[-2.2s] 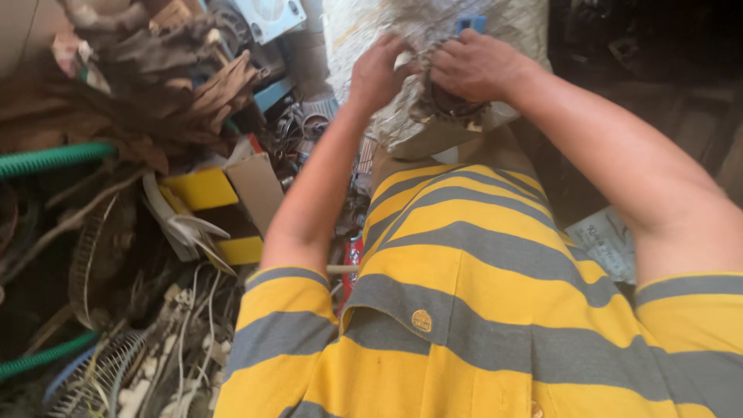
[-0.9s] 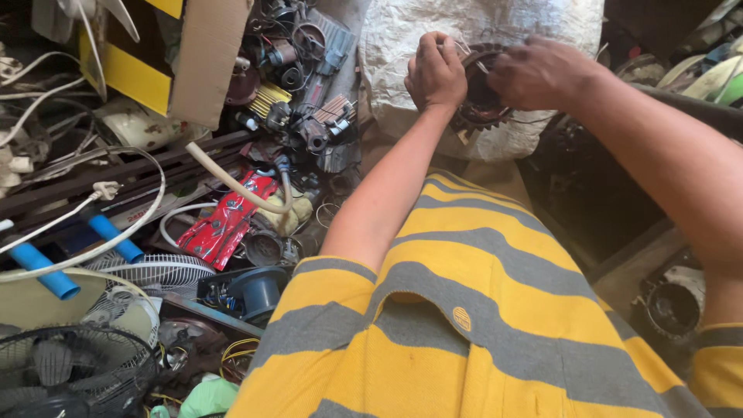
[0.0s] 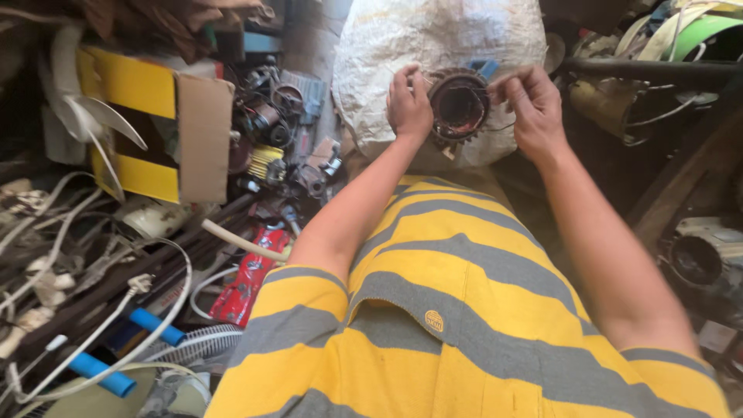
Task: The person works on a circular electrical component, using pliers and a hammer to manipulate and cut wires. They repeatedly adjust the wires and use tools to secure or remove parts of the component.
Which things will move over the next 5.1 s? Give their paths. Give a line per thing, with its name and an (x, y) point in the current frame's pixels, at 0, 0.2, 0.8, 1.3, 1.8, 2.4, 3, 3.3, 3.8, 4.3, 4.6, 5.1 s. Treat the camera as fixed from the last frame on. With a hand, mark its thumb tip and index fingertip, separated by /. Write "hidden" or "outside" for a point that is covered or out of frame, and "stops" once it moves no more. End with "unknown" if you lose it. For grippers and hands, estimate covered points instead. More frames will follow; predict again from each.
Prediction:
round motor stator with copper windings: (457, 104) (459, 105) (463, 123) stops
left hand: (421, 75)/(416, 65) (425, 86)/(430, 73) (424, 82)/(424, 81) (411, 81)/(412, 83) (462, 108)/(475, 97) (438, 53)/(437, 61) (432, 51)/(434, 72) (445, 52)/(436, 56) (433, 22)/(431, 34) (407, 143)/(398, 112) (464, 124)/(452, 117) (454, 126)/(445, 127)
right hand: (509, 77)/(505, 81) (515, 106)/(513, 110) (527, 130)/(541, 116) (514, 143)/(518, 138) (550, 219)/(534, 218) (508, 180)/(526, 172) (720, 382)/(701, 363) (694, 396)/(686, 380) (564, 221)/(559, 218) (469, 145)/(477, 146) (492, 145)/(489, 148) (495, 160)/(492, 158)

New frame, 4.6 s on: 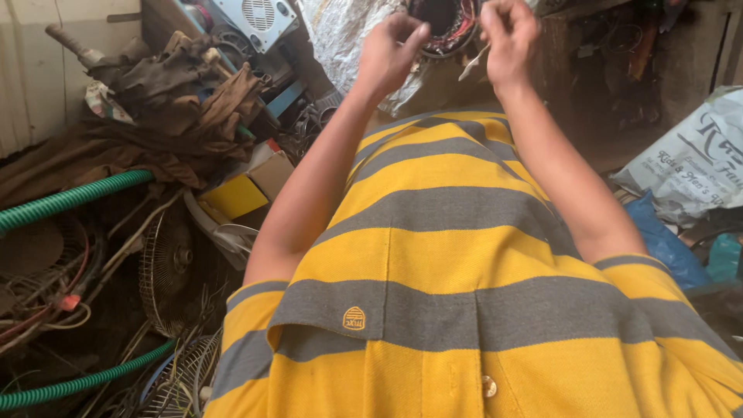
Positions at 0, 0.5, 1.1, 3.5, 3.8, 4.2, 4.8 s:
red-handled pliers: outside outside outside outside outside outside (586, 95)
left hand: (431, 22)/(422, 25) (436, 28)/(430, 36) (385, 30)/(382, 26) outside/(430, 20) (424, 21)/(404, 3) (420, 45)/(421, 41) (427, 44)/(428, 41)
right hand: (485, 10)/(484, 15) (496, 22)/(493, 23) outside/(481, 8) (454, 115)/(440, 122) (577, 91)/(569, 78) outside (572, 114)/(572, 107)

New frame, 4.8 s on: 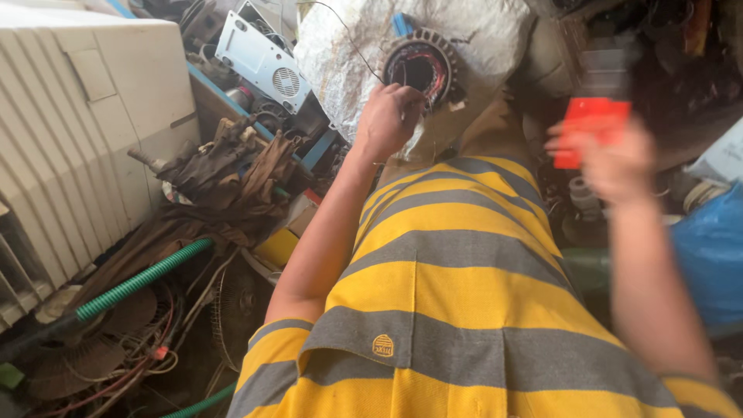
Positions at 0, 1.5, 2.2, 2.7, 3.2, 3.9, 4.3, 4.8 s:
red-handled pliers: (597, 116) (440, 74) (594, 63) outside outside hidden hidden hidden
cutters with white and red handles: outside outside outside outside outside (607, 134) (447, 121) (416, 123)
left hand: (416, 105)/(418, 102) (371, 31)/(381, 30) (338, 96)/(345, 81) (359, 110)/(353, 106) (359, 119)/(354, 118) (371, 103)/(367, 100) (375, 106)/(372, 102) (374, 108)/(371, 106)
right hand: (577, 143)/(576, 135) (432, 90)/(440, 92) (571, 91)/(570, 81) outside outside outside (457, 147)/(446, 140) (423, 150)/(421, 151)

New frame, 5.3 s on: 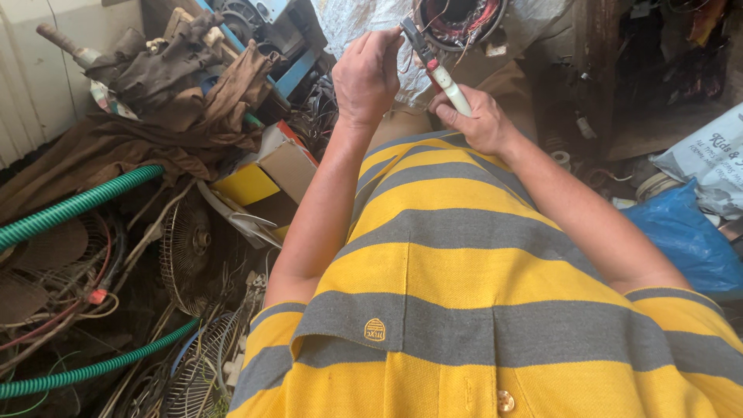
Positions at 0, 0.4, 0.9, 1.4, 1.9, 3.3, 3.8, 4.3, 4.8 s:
cutters with white and red handles: (437, 70) (434, 77) (433, 77) (429, 83) (429, 87) (416, 10) (406, 3) (431, 26) (462, 53)
left hand: (400, 38)/(396, 35) (397, 43)/(395, 28) (390, 45)/(387, 38) (394, 47)/(388, 40) (392, 52)/(386, 43) (410, 9)/(404, 49) (415, 29)/(409, 69) outside (423, 47)/(428, 54)
right hand: (438, 111)/(436, 107) (440, 122)/(433, 101) (453, 137)/(429, 100) (447, 139)/(447, 130) (447, 144)/(440, 133) (415, 20)/outside (401, 27)/outside (431, 1)/(449, 0) (428, 85)/(442, 79)

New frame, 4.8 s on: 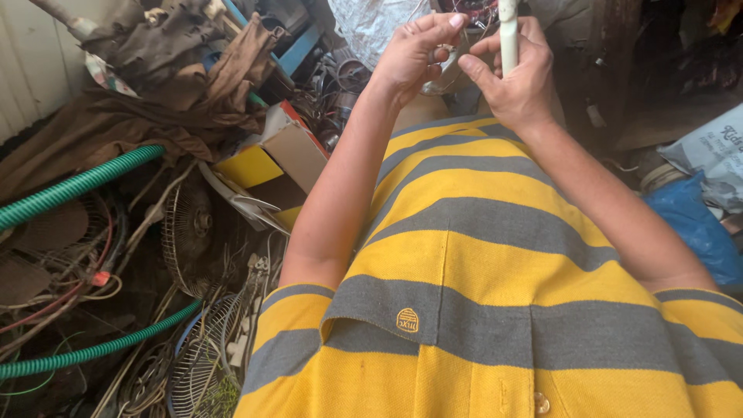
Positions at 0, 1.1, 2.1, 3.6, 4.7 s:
cutters with white and red handles: (507, 26) (464, 43) (469, 36) (499, 75) outside
left hand: (457, 18)/(461, 27) (431, 32)/(437, 23) (424, 46)/(432, 46) outside (468, 112)/(458, 102)
right hand: (462, 62)/(477, 56) (475, 76)/(465, 71) (480, 70)/(474, 77) (519, 96)/(528, 75) outside

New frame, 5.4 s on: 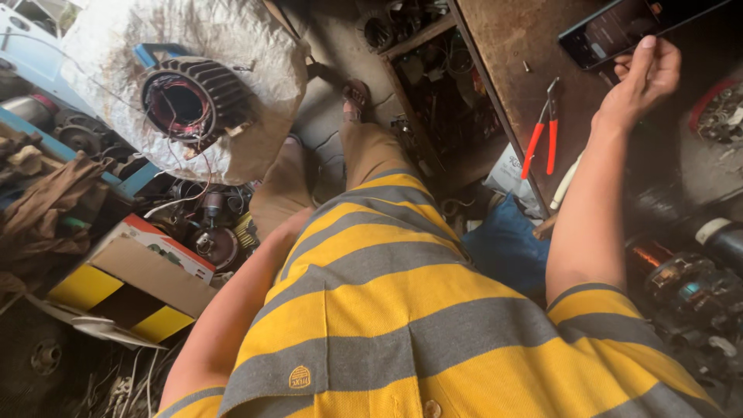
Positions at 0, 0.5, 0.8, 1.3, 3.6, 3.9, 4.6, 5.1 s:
left hand: (337, 222)/(338, 221) (320, 177)/(317, 183) (308, 175)/(301, 173) (281, 185)/(274, 188) (104, 149)/(108, 144) (142, 85)/(155, 88) (200, 123)/(220, 138) (184, 94)/(196, 119)
right hand: (651, 41)/(646, 42) (590, 92)/(577, 87) (545, 76)/(551, 64) (519, 51)/(523, 46) (572, 140)/(579, 140) (512, 133)/(520, 127) (192, 86)/(208, 110) (176, 55)/(182, 76)

